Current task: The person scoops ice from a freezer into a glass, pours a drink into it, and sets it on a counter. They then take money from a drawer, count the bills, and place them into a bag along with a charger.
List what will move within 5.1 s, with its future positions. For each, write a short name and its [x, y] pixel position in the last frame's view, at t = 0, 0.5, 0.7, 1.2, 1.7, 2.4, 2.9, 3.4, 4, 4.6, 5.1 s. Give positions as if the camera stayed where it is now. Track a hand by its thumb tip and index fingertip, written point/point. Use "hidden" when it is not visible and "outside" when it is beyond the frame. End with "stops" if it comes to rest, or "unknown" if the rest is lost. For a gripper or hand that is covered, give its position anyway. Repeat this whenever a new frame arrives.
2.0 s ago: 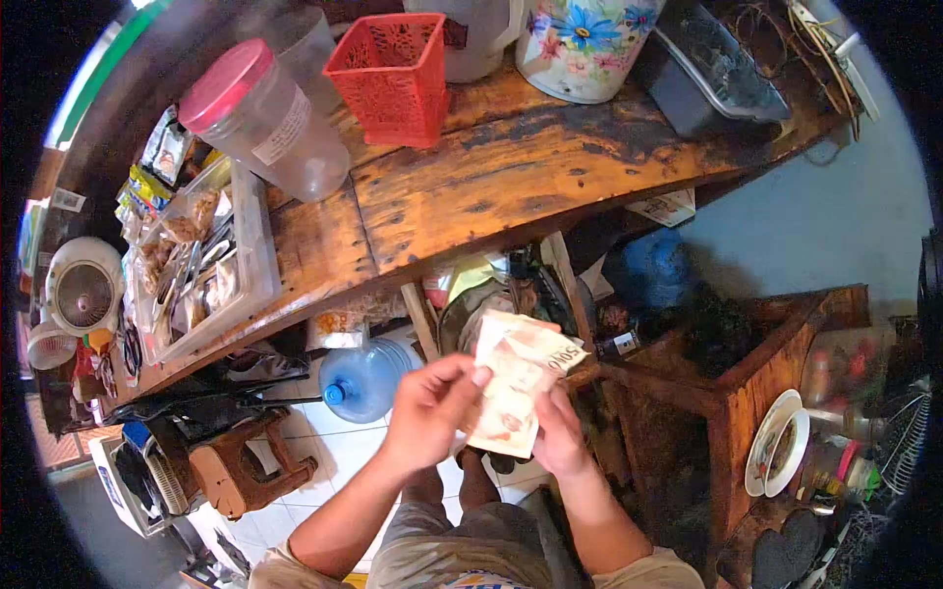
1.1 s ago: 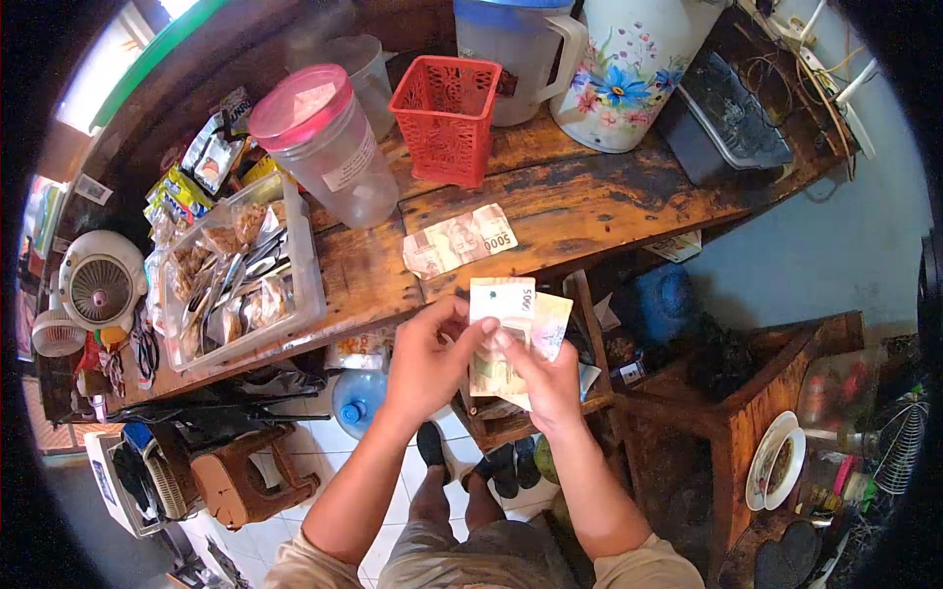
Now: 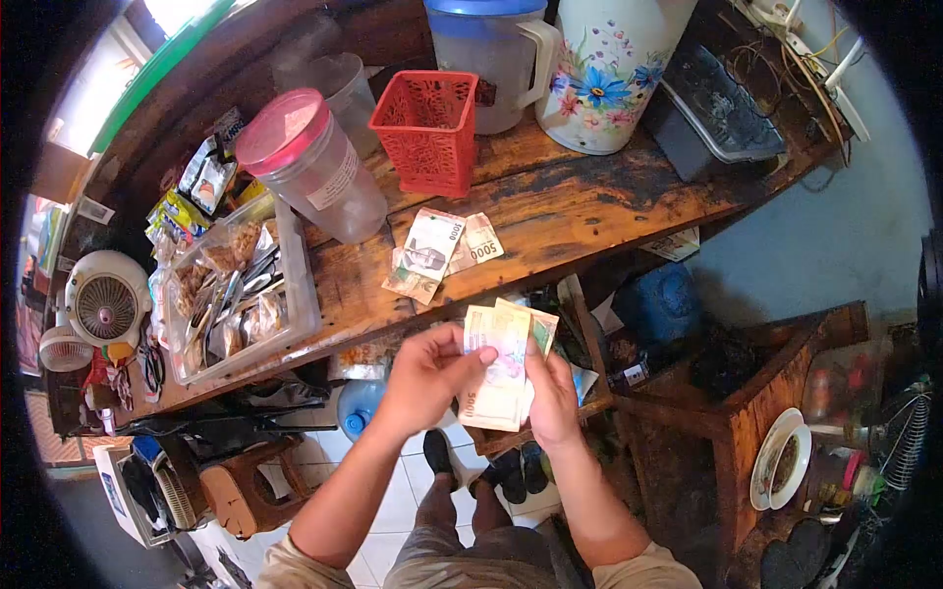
bunch of banknotes: [501, 365] [422, 250] stops
brown money pouch: [520, 353] [520, 353] [534, 364] [531, 373] [540, 369] [528, 374] [536, 369] [532, 371] [535, 363] [539, 373] [539, 364]
left hand: [488, 351]/[490, 339] [490, 353]/[478, 338] [500, 369]/[489, 360] [438, 333]/[433, 325] [518, 365]/[498, 353] [432, 270]/[439, 235] [515, 377]/[524, 368] [424, 306]/[421, 291] [529, 384]/[523, 385] [440, 265]/[437, 219] [513, 393]/[491, 375]
right hand: [540, 337]/[513, 325] [533, 398]/[539, 374] [541, 397]/[547, 385] [545, 390]/[550, 386] [543, 393]/[550, 388] [548, 393]/[552, 387] [551, 391]/[556, 387] stops

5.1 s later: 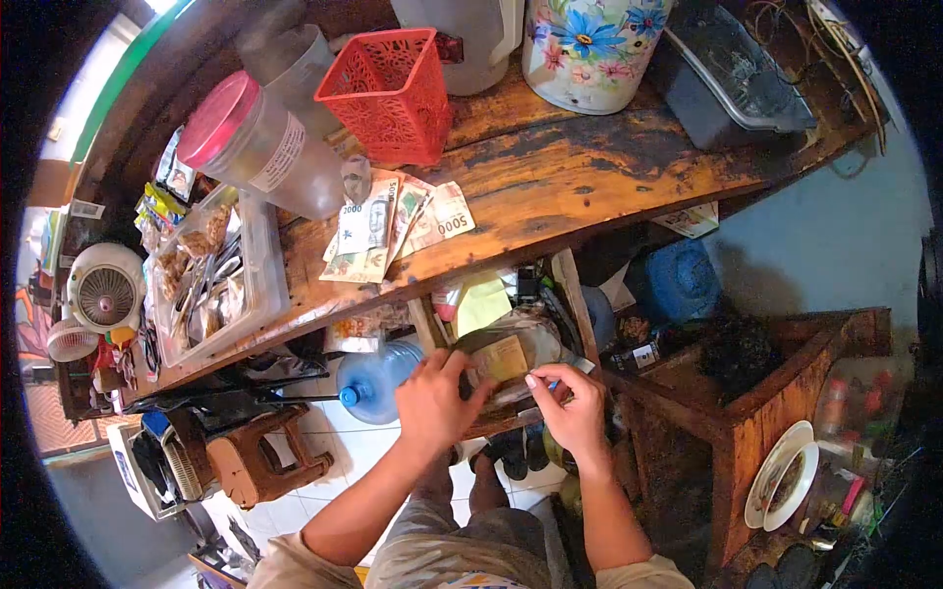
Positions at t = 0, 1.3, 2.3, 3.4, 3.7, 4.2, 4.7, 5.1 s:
brown money pouch: [513, 353] [506, 365] [484, 376] [546, 371] [482, 370] [521, 361] [506, 334] hidden
wooden drawer: [504, 345] [504, 345] [504, 345] [504, 345] [504, 345] [504, 345] [482, 351] [403, 327]
left hand: [488, 381]/[464, 360] [483, 384]/[454, 370] [401, 383]/[407, 369] [524, 455]/[515, 441] [532, 429]/[521, 424] [470, 382]/[457, 355] [371, 463]/[373, 452] [242, 416]/[236, 406]
right hand: [534, 378]/[538, 373] [529, 386]/[534, 374] [552, 389]/[546, 382] [522, 450]/[528, 444] [537, 445]/[546, 424] [555, 356]/[575, 338] [552, 442]/[552, 395] [394, 387]/[411, 350]

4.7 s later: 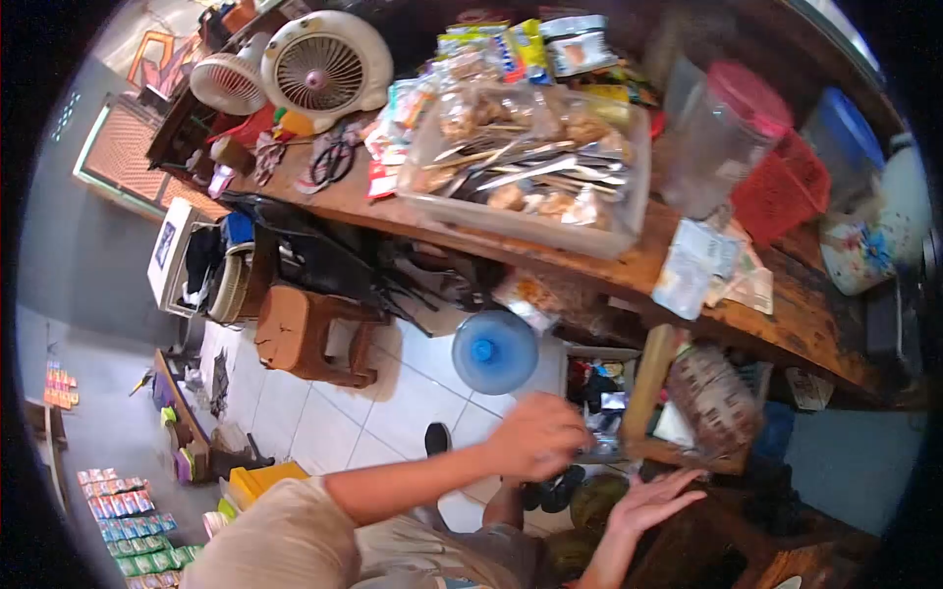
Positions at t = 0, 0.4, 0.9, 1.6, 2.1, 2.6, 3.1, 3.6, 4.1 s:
wooden drawer: [695, 401] [711, 355] stops
geometric patterned bag: hidden [380, 247] [380, 247] [389, 246] [353, 261] [342, 335] [341, 346] [377, 356] [397, 353]
dark leather handbag: [442, 275] [442, 275] [447, 263] [475, 271] [467, 275] stops
left hand: [562, 443]/[581, 434] [376, 296]/[377, 283] [411, 262]/[410, 249] [407, 233]/[407, 214] [377, 298]/[379, 291] [347, 417]/[357, 402] [346, 331]/[347, 318] [387, 335]/[390, 332] [387, 343]/[394, 318]
right hand: [707, 496]/[700, 462] [628, 387]/[643, 364] [462, 272]/[474, 240] [496, 259]/[511, 241] [452, 297]/[480, 283] [393, 344]/[393, 341] [410, 343]/[380, 343] [445, 354]/[413, 348] [462, 369]/[433, 357]

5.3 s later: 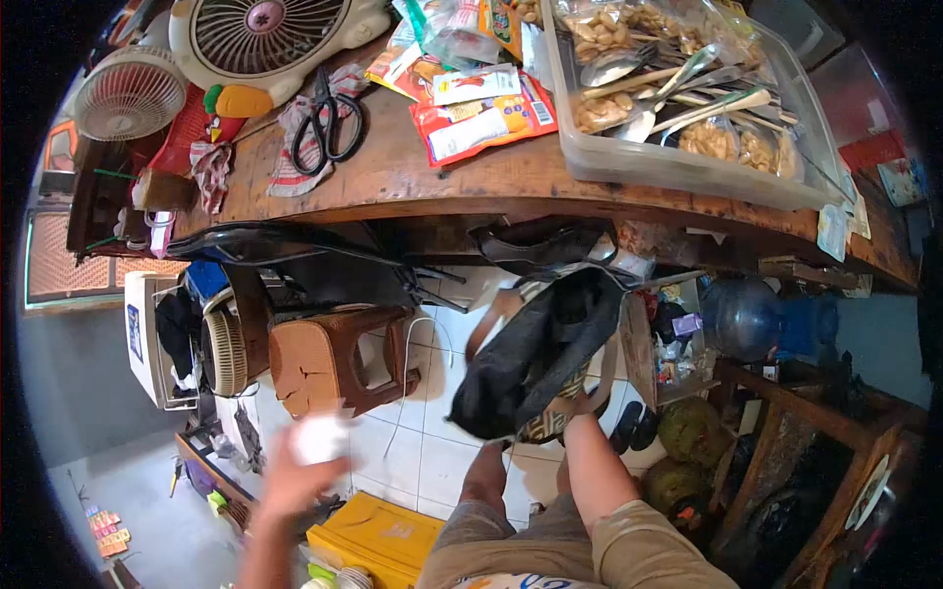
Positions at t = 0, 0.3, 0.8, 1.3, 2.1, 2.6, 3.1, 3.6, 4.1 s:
bunch of banknotes: [840, 224] [840, 224] [840, 224] [840, 224] [840, 224] [857, 210] [878, 220] [848, 216] [894, 248]
geometric patterned bag: [542, 356] [538, 326] [673, 268] [642, 241] hidden hidden hidden hidden hidden
white charger with cable: [320, 439] [511, 388] [678, 317] [591, 329] [847, 395] [852, 393] [865, 374] [882, 350] [875, 385]
left hand: [327, 464]/[312, 425] [556, 414]/[520, 380] [686, 336]/[675, 305] [622, 336]/[596, 322] [875, 294]/[885, 228] [867, 237]/[861, 203] [869, 239]/[895, 212] [839, 216]/[866, 207] [888, 251]/[899, 229]
right hand: [582, 346]/[550, 332] [582, 351]/[569, 333] [688, 292]/[693, 277] [679, 193]/[685, 180] [864, 397]/[848, 375] [866, 394]/[852, 374] [867, 369]/[863, 355] [882, 345]/[878, 333] [869, 382]/[868, 371]

